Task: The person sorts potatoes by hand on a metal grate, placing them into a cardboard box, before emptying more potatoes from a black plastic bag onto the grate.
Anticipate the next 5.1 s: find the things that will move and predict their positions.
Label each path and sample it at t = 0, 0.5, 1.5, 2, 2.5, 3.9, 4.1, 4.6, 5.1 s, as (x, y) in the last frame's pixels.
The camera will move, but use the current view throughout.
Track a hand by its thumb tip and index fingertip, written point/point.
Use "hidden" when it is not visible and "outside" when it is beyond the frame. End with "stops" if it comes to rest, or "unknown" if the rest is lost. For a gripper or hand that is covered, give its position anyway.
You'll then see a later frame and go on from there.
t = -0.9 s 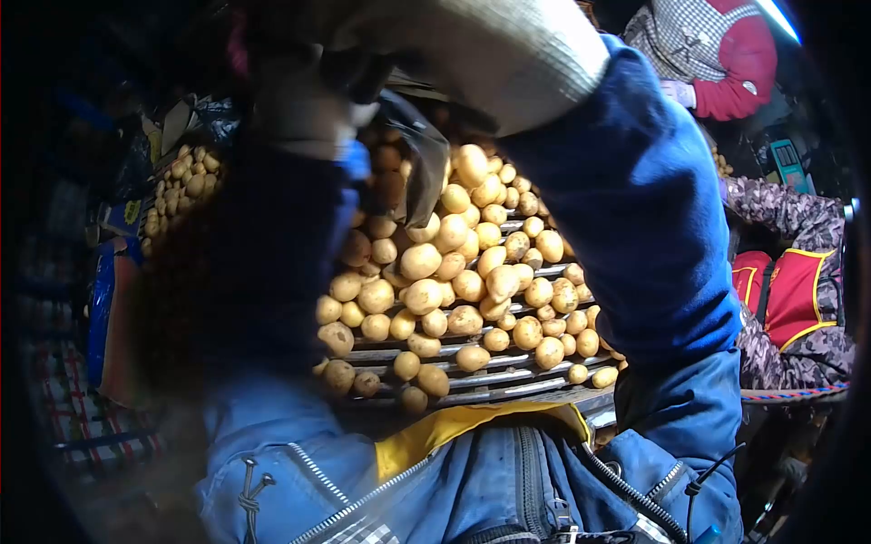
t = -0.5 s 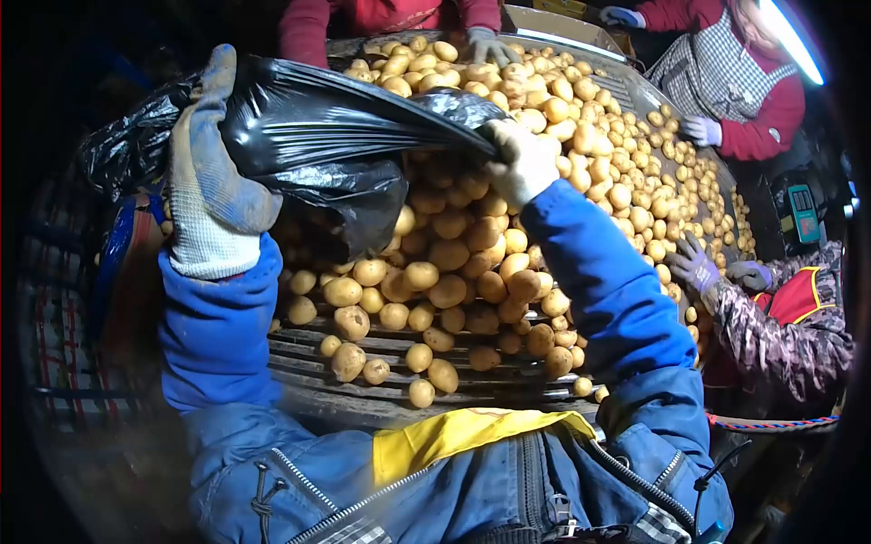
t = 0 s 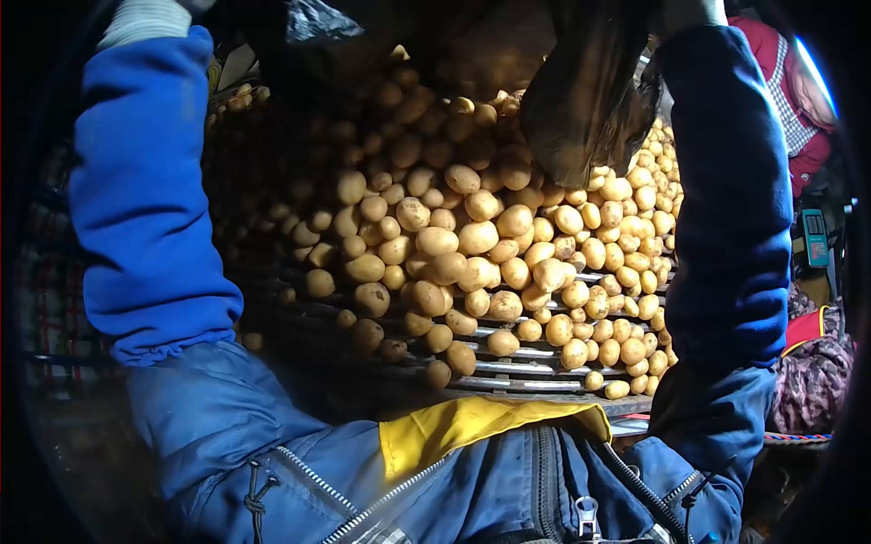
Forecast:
black plastic bag: (476, 54) (455, 47) (310, 83) (272, 116) (274, 137) (73, 247) (149, 119) (269, 8) (571, 14)
left hand: outside outside (230, 58)/(199, 79) (198, 179)/(183, 201) (229, 176)/(203, 187) unknown
right hand: outside outside (571, 215)/(562, 208) (469, 295)/(456, 265) (483, 320)/(484, 276) (277, 44)/(270, 30) outside unknown

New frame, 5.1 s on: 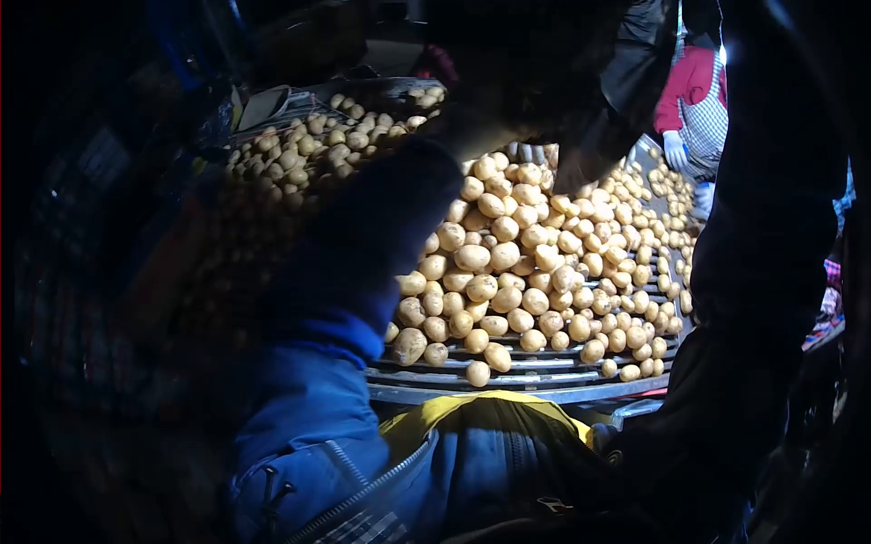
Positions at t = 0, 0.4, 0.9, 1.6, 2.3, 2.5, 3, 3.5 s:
black plastic bag: (572, 75) (513, 142) (379, 186) (338, 313) (253, 399) (267, 434) (281, 440) (307, 469)
left hand: (516, 99)/(511, 81) (403, 30)/(394, 19) (295, 221)/(297, 207) (283, 405)/(278, 383) (246, 459)/(240, 445) (197, 473)/(186, 459) (296, 456)/(305, 433) (287, 462)/(295, 446)
right hand: outside (633, 50)/(613, 21) (387, 239)/(370, 213) (438, 340)/(425, 245) (275, 428)/(267, 428) (285, 449)/(277, 444) (268, 449)/(257, 421) (317, 435)/(306, 420)

